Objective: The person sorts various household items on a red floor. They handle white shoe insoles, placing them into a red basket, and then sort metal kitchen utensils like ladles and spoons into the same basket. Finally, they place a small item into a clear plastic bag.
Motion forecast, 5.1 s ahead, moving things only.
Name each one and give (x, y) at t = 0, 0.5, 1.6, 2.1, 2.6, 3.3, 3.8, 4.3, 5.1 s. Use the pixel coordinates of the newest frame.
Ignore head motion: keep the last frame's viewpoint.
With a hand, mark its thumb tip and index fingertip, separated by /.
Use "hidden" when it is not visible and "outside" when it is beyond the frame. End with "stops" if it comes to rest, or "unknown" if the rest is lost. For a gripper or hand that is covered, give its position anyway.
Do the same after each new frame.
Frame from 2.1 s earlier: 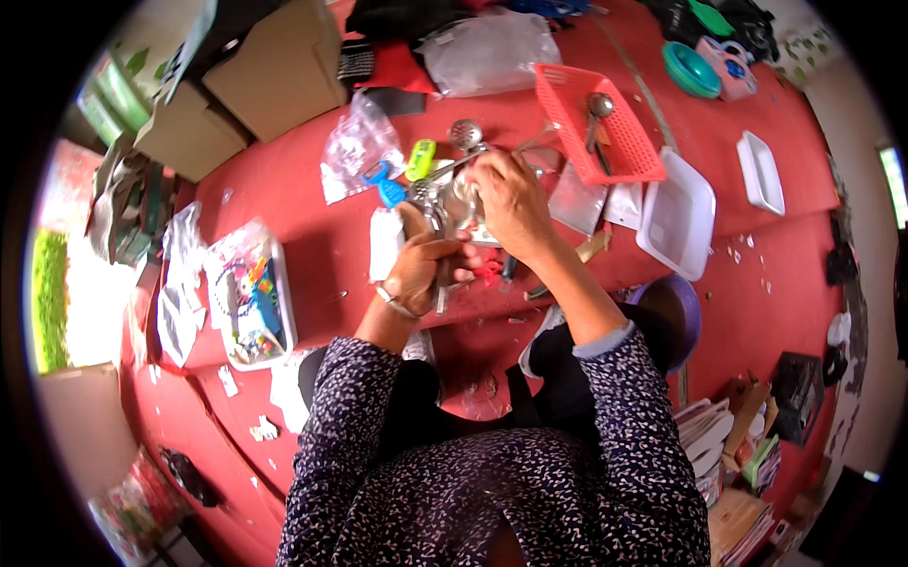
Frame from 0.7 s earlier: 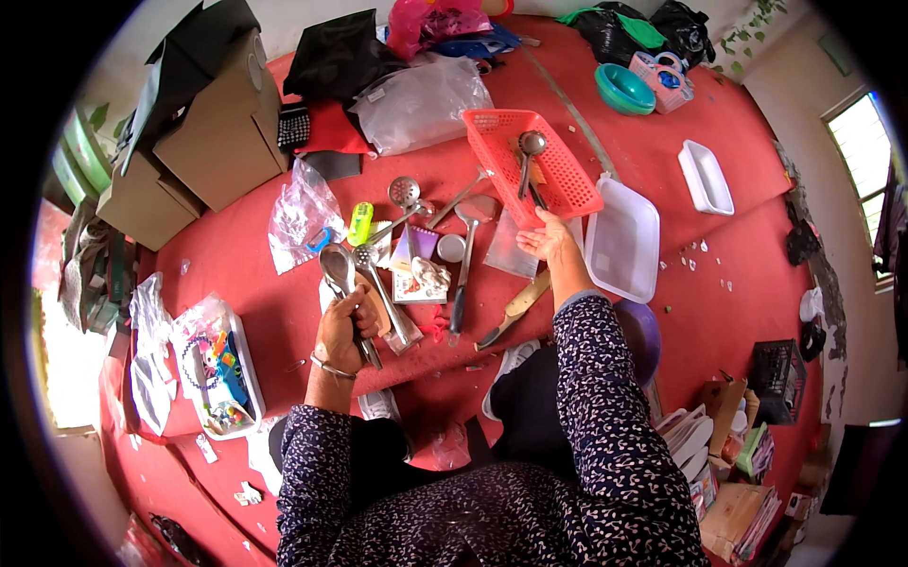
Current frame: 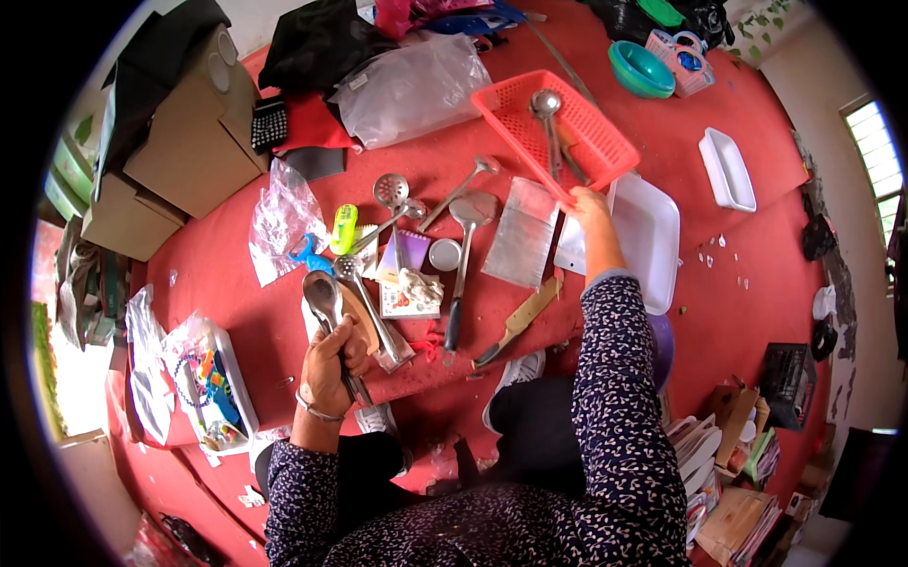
bunch of metal spoons: (329, 315) (330, 314) (317, 341) (320, 346) (312, 346) (369, 374) (389, 351) (418, 321) (456, 300)
red plastic basket: (555, 136) (525, 142) stops
small item in white card packaging: (570, 245) (570, 245) (566, 265) (544, 268) (482, 261) (511, 242) stops
left hand: (345, 318)/(354, 319) (348, 321)/(357, 320) (334, 345)/(341, 345) (339, 351)/(347, 352) (329, 344)/(340, 353) (383, 389)/(400, 384) (266, 502)/(272, 490) (320, 487)/(312, 485) (315, 476)/(317, 483)
right hand: (570, 188)/(574, 187) (577, 205)/(578, 220) (577, 275)/(571, 263) (559, 282)/(551, 261) (501, 254)/(507, 256) (397, 402)/(393, 395) (412, 383)/(400, 390) (415, 359)/(414, 359) (446, 331)/(441, 334)

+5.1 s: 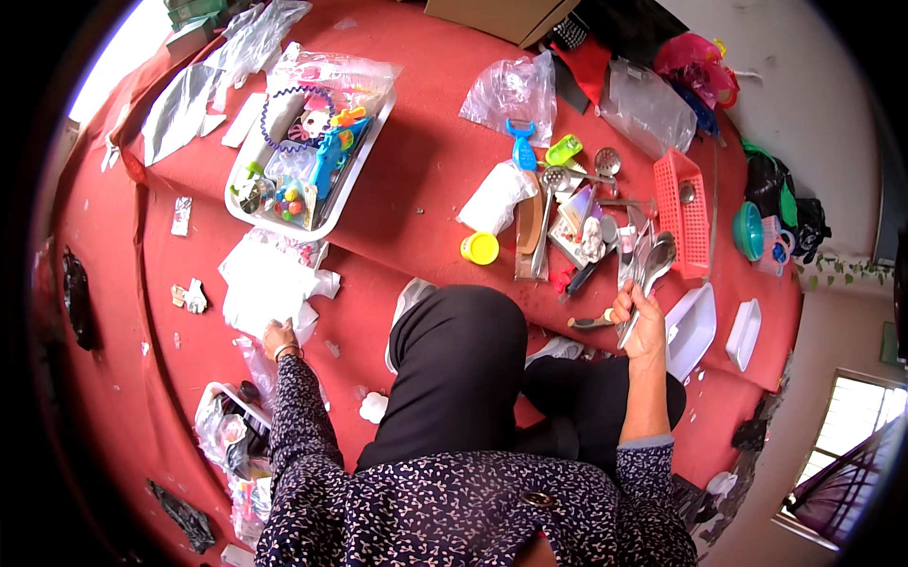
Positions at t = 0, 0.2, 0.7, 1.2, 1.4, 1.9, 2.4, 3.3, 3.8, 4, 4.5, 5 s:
bunch of metal spoons: (645, 272) (626, 250) (547, 233) (545, 219) (543, 220) (575, 276) stops
thin translucent plastic bag: (267, 292) (264, 295) (249, 319) (233, 336) (234, 360) (264, 392) (642, 314) (663, 278) (636, 293) (620, 303) (639, 276) (621, 245)
left hand: (287, 321)/(280, 328) (262, 330)/(258, 336) (212, 334)/(217, 340) (212, 337)/(209, 322) (198, 351)/(204, 335) (182, 323)/(210, 304) (646, 299)/(626, 272) (608, 257)/(605, 260) (597, 274)/(589, 268) (593, 283)/(587, 274) (588, 246)/(592, 252) (536, 202)/(539, 199)
right hand: (638, 286)/(628, 285) (619, 262)/(612, 265) (535, 246)/(532, 249) (543, 245)/(555, 246) (546, 247)/(563, 246) (568, 224)/(565, 216) (669, 255)/(652, 240) (673, 244)/(663, 257) (692, 246)/(671, 257) (619, 258)/(608, 265) (649, 251)/(644, 250) (655, 245)/(654, 240)

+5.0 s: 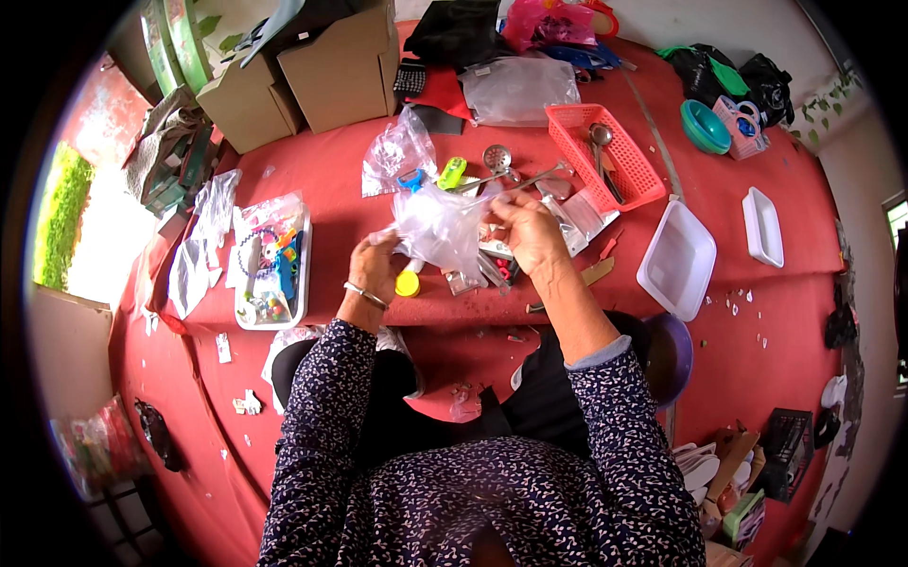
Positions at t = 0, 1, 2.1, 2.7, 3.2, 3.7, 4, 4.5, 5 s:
thin translucent plastic bag: (441, 227) (455, 250) (474, 219) (478, 236) (483, 226) (491, 235) (474, 229) (482, 240) (470, 218)
left hand: (394, 234)/(397, 231) (436, 276)/(427, 270) (409, 235)/(417, 237) (404, 252)/(415, 235) (368, 207)/(424, 213) (416, 259)/(436, 234) (402, 261)/(431, 211) (417, 240)/(438, 233) (406, 250)/(421, 228)
right hand: (496, 204)/(494, 201) (502, 212)/(489, 207) (545, 184)/(533, 179) (533, 185)/(520, 185) (543, 179)/(531, 179) (541, 179)/(535, 179) (530, 175)/(517, 183) (522, 178)/(511, 194) (540, 179)/(529, 176)

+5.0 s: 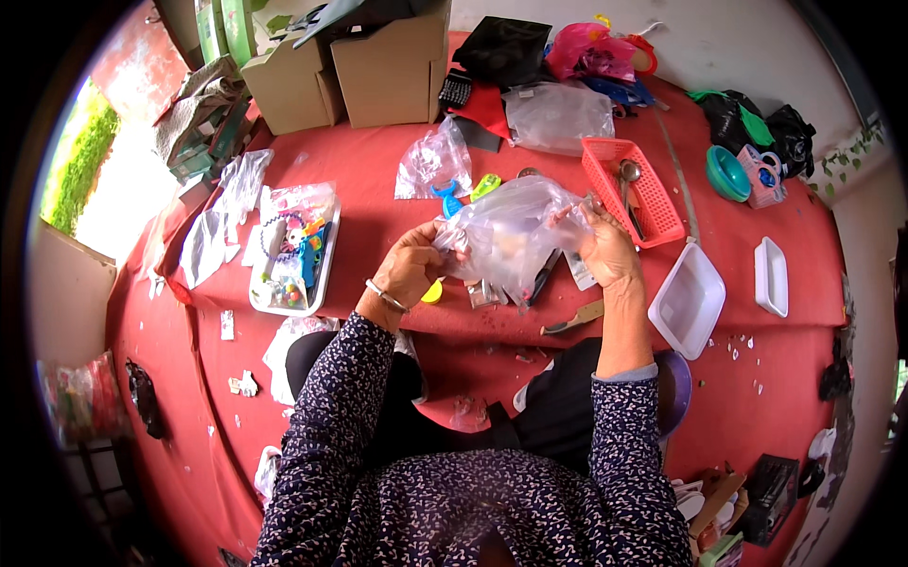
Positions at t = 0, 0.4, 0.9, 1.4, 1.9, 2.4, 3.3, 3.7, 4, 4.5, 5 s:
thin translucent plastic bag: (512, 235) (520, 233) (523, 244) (493, 274) (480, 282) (462, 315) (467, 278) (464, 260) (464, 275) (459, 249) (444, 244)
left hand: (446, 256)/(464, 237) (433, 222)/(445, 232) (437, 239)/(445, 242) (484, 263)/(478, 241) (457, 234)/(474, 236) (491, 298)/(491, 277) (451, 238)/(461, 258) (430, 221)/(442, 251) (441, 227)/(457, 255) (413, 211)/(437, 231) (417, 223)/(402, 215)
right hand: (582, 208)/(572, 204) (585, 209)/(573, 207) (598, 198)/(591, 201) (538, 214)/(524, 232) (553, 205)/(534, 226) (500, 264)/(480, 250) (520, 249)/(516, 229) (562, 215)/(563, 212) (483, 255)/(486, 241) (554, 220)/(548, 227) (488, 277)/(492, 271)

